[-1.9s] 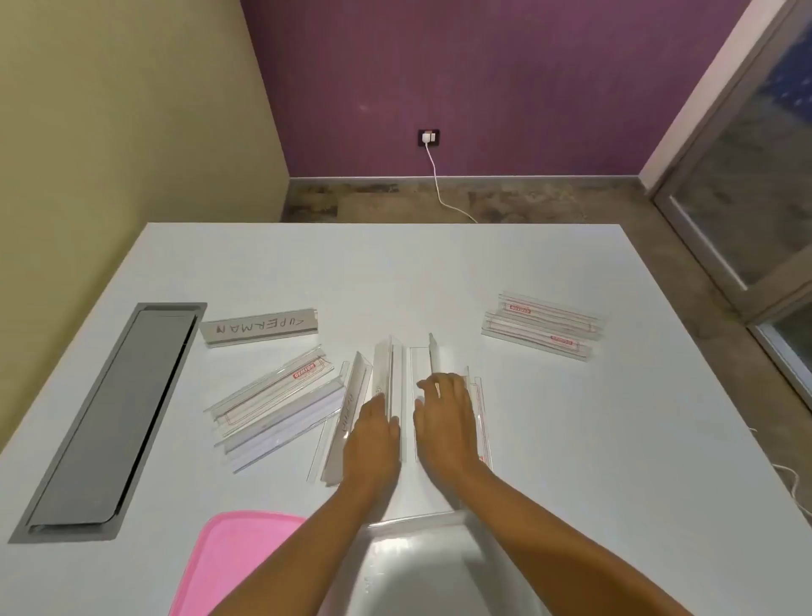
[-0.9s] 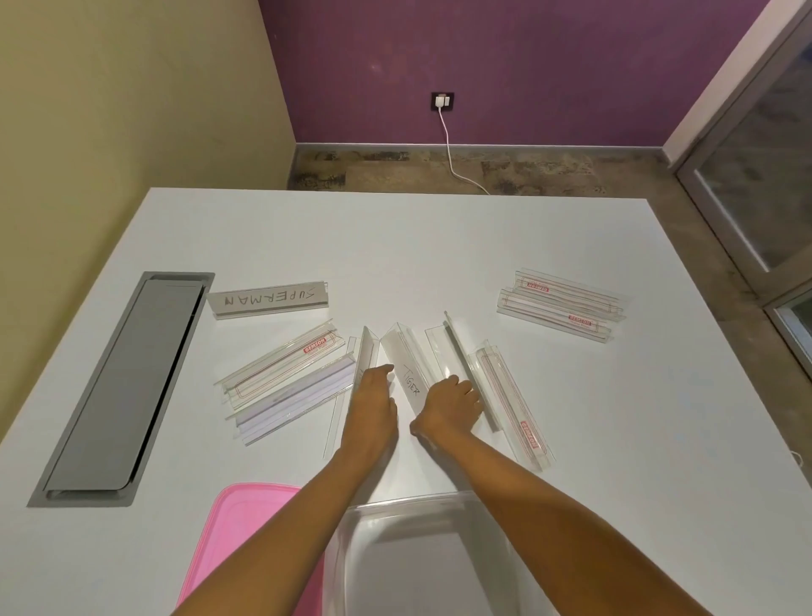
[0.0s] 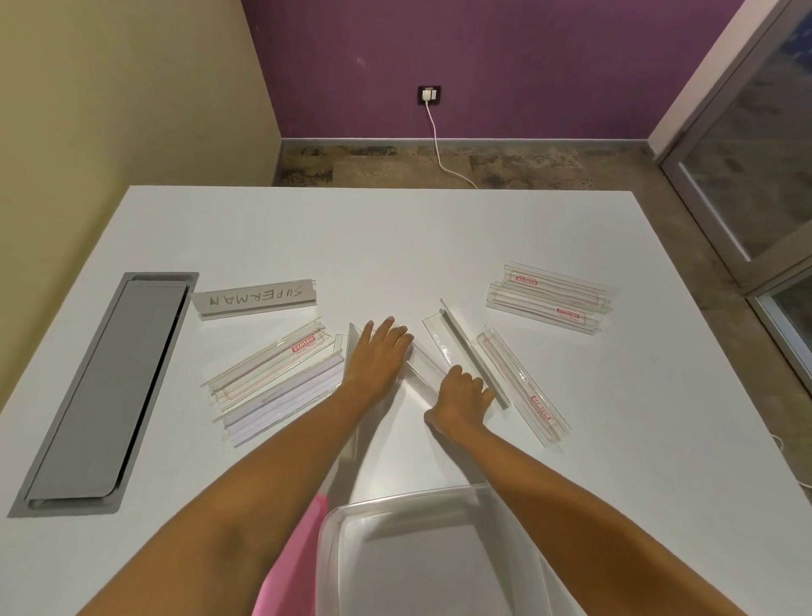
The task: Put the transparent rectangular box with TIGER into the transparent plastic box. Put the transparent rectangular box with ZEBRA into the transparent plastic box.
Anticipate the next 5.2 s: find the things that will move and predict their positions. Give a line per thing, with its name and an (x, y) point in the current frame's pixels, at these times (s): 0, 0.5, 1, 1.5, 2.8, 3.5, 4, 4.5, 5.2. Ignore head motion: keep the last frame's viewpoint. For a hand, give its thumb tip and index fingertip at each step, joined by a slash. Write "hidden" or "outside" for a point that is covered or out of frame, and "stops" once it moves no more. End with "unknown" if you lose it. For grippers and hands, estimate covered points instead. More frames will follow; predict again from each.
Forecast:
clear name holder labeled TIGER: (425, 375) (440, 388) (439, 532) (416, 559) (434, 559) (434, 559) (434, 559) hidden hidden
clear name holder labeled ZEBRA: (523, 385) (523, 385) (523, 385) (523, 385) (552, 481) (559, 436) (484, 607) (426, 614) (425, 565)
left hand: (390, 351)/(408, 324) (401, 381)/(419, 343) (407, 553)/(396, 475) (377, 553)/(377, 496) (357, 524)/(371, 489) (401, 510)/(416, 480) (403, 507)/(412, 419) (362, 539)/(400, 488) (367, 515)/(397, 473)
right hand: (433, 414)/(453, 382) (468, 419)/(468, 368) (480, 540)/(456, 471) (461, 552)/(437, 500) (528, 450)/(518, 425) (572, 417)/(586, 408) (495, 507)/(493, 462) (457, 539)/(449, 487) (470, 512)/(452, 487)

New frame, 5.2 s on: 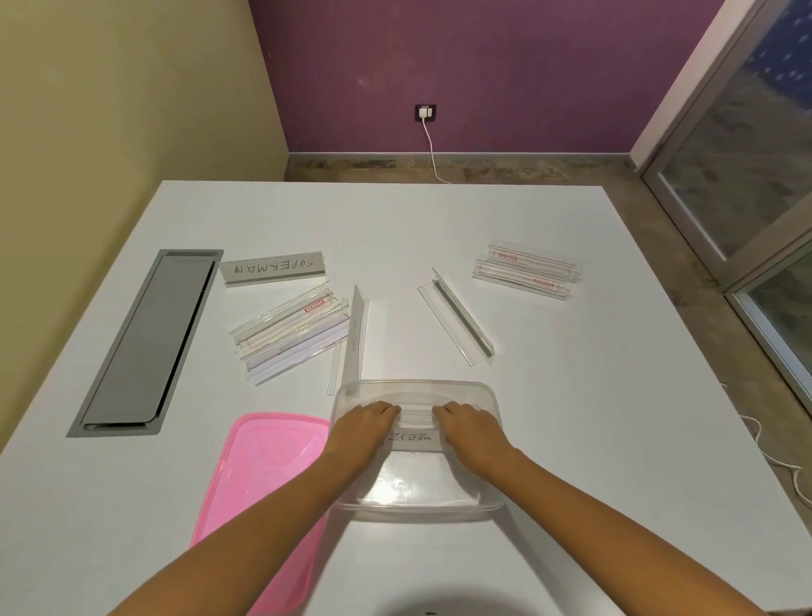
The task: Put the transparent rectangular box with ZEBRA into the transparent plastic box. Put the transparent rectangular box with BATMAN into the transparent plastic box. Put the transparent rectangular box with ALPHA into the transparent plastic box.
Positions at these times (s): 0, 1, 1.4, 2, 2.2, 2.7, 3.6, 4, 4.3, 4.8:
clear name holder labeled BATMAN: (457, 318) (454, 314) (442, 312) (429, 359) (423, 373) (423, 423) (419, 427) (406, 431) stops
clear name holder labeled ALPHA: (350, 339) (350, 339) (350, 339) (350, 339) (350, 339) (350, 339) (350, 339) (350, 339) (352, 337) (402, 291)
left hand: (370, 430)/(395, 400) (414, 401)/(423, 398) (399, 346)/(399, 311) (396, 392)/(398, 341) (390, 407)/(394, 358) (384, 442)/(390, 400) (409, 391)/(407, 367) (347, 354)/(334, 365) (339, 376)/(339, 375) (377, 343)/(384, 334)
right hand: (456, 427)/(441, 410) (504, 339)/(498, 341) (508, 331)/(506, 335) (492, 365)/(496, 361) (478, 386)/(483, 362) (459, 441)/(455, 399) (458, 431)/(451, 409) (455, 426)/(449, 403) (454, 426)/(448, 402) (418, 362)/(435, 337)

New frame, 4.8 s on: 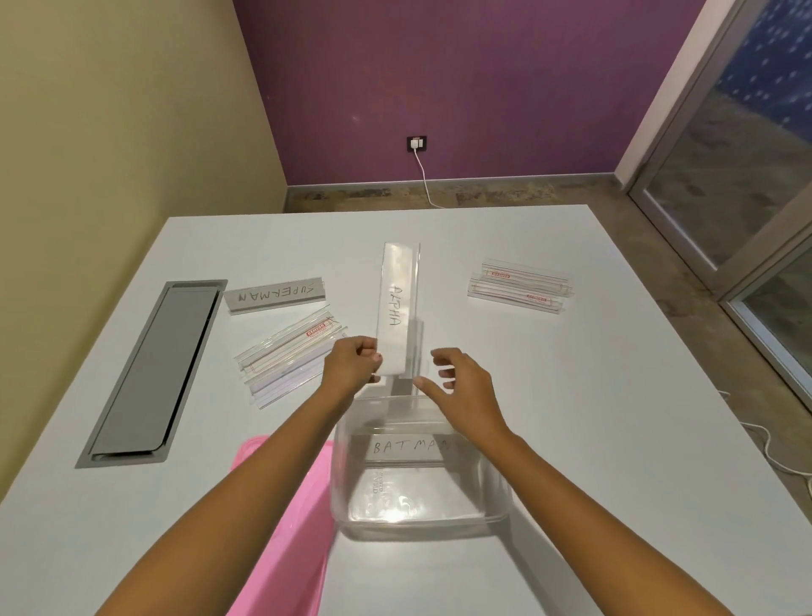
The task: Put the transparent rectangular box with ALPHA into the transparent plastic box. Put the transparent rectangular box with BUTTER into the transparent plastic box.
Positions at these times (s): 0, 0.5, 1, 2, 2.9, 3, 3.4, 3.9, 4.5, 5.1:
clear name holder labeled ALPHA: (398, 310) (415, 348) (425, 433) (418, 441) (413, 448) stops
clear name holder with lilac BUTTER label: (292, 375) (292, 375) (292, 375) (292, 375) (321, 364) (322, 366) (343, 333) (424, 343) (412, 342) (402, 352)
left hand: (377, 361)/(383, 352) (414, 389)/(384, 336) (368, 459)/(384, 408) (376, 465)/(384, 438) (278, 389)/(284, 387) (281, 391)/(285, 395) (326, 361)/(334, 355) (363, 368)/(374, 343) (397, 384)/(393, 359) (405, 391)/(392, 359)
right hand: (417, 376)/(432, 352) (429, 399)/(440, 362) (469, 449)/(450, 410) (456, 435)/(442, 417) (437, 409)/(427, 407) (440, 404)/(430, 404) (426, 387)/(421, 377) (455, 337)/(421, 360) (408, 390)/(401, 332) (401, 396)/(396, 355)

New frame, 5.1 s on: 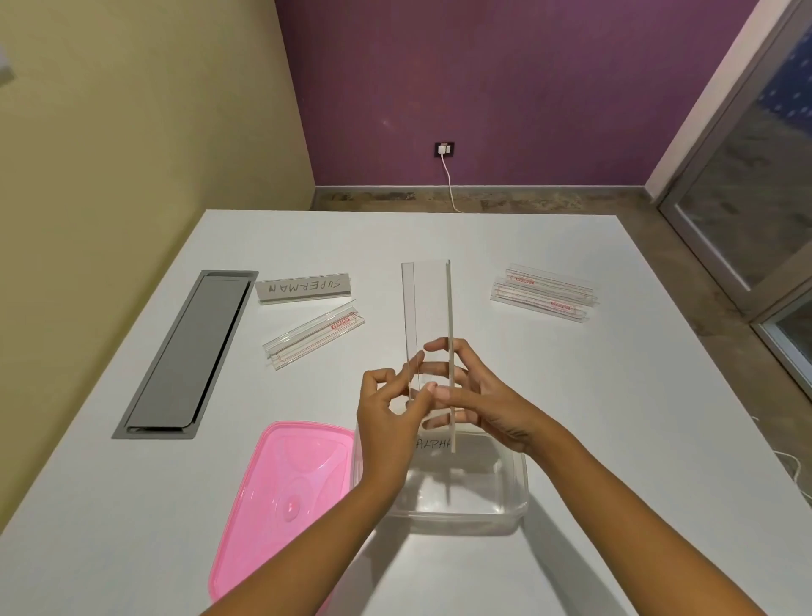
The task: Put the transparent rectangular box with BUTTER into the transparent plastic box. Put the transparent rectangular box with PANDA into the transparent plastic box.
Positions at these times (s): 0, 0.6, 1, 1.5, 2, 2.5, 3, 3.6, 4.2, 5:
clear name holder with lilac BUTTER label: (430, 345) (429, 413) (427, 431) (432, 432) stops
clear name holder labeled PANDA: (540, 302) (540, 302) (540, 302) (540, 302) (540, 302) (526, 296) (525, 322) (466, 391) (432, 493) (433, 489)
left hand: (430, 384)/(419, 352) (419, 425)/(406, 365) (406, 439)/(412, 401) (398, 434)/(405, 413) (393, 437)/(407, 420) (396, 444)/(413, 415) (402, 445)/(411, 409) (417, 424)/(384, 367) (386, 479)/(407, 461) (338, 363)/(341, 355)
right hand: (428, 387)/(424, 349) (450, 441)/(440, 392) (442, 451)/(433, 407) (448, 443)/(440, 408) (542, 315)/(537, 304) (547, 304)/(546, 292) (519, 330)/(541, 320) (472, 392)/(461, 376) (445, 505)/(434, 468) (426, 429)/(416, 429)

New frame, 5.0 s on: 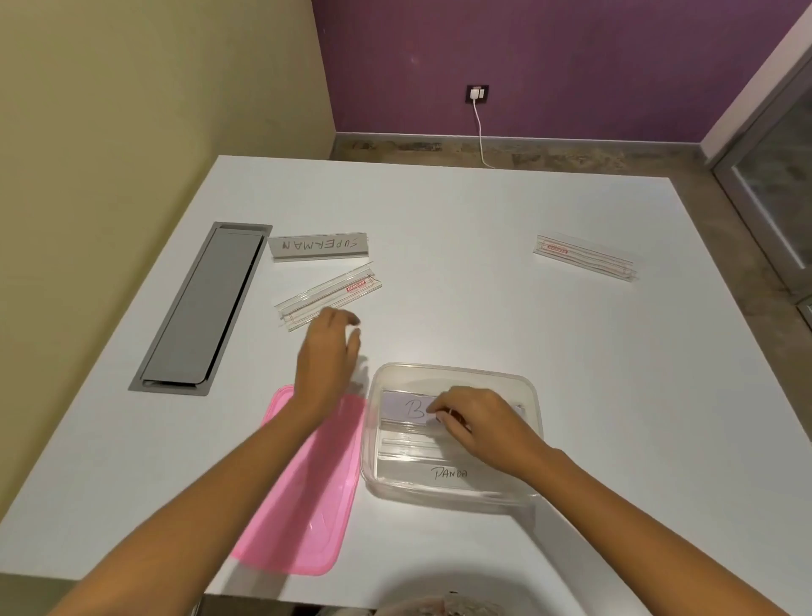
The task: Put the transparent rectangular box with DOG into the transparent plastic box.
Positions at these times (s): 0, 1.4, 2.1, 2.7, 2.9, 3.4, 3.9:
clear name holder labeled DOG: (329, 295) (384, 269) (450, 393) (436, 459) (432, 465) (451, 474) (451, 474)
left hand: (351, 333)/(354, 324) (362, 295)/(371, 284) (398, 393)/(405, 340) (400, 473)/(413, 422) (399, 472)/(404, 441) (397, 454)/(400, 448) (428, 412)/(440, 386)
right hand: (442, 409)/(430, 407) (390, 282)/(376, 272) (438, 409)/(421, 366) (448, 481)/(435, 433) (447, 484)/(433, 438) (471, 439)/(456, 427) (561, 313)/(544, 304)

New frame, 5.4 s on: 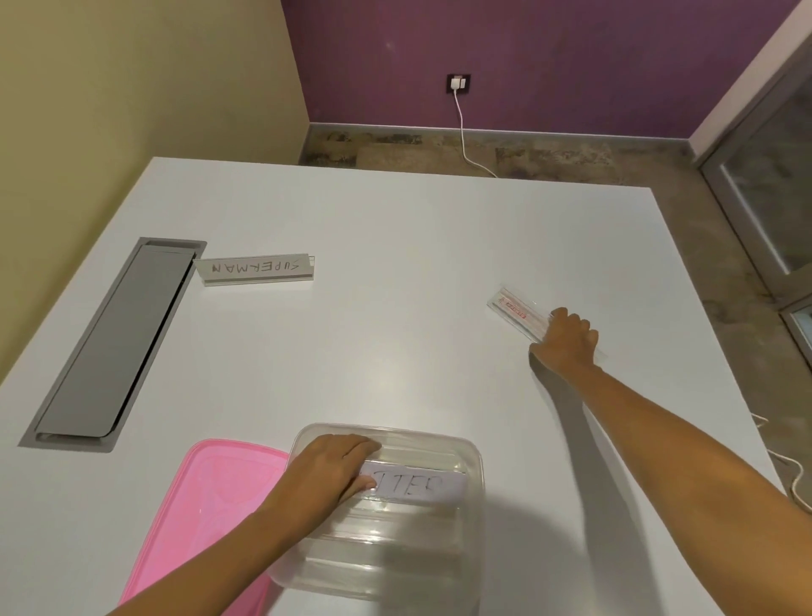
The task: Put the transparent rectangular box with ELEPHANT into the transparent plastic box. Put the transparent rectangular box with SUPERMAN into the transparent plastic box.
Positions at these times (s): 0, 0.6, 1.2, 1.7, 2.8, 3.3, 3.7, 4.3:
clear name holder labeled ELEPHANT: (533, 320) (491, 390) (392, 517) (377, 539) (373, 549) (371, 552) stops
left hand: (373, 498)/(376, 459) (371, 486)/(376, 431) (335, 521)/(347, 461) (307, 574)/(328, 514) (340, 553)/(331, 504) (351, 541)/(330, 504) (318, 480)/(322, 478) (258, 297)/(251, 267)
right hand: (540, 349)/(557, 323) (491, 417)/(506, 363) (401, 550)/(401, 480) (390, 569)/(388, 506) (407, 566)/(409, 533) (383, 561)/(408, 517) (395, 465)/(392, 467) (369, 334)/(359, 329)

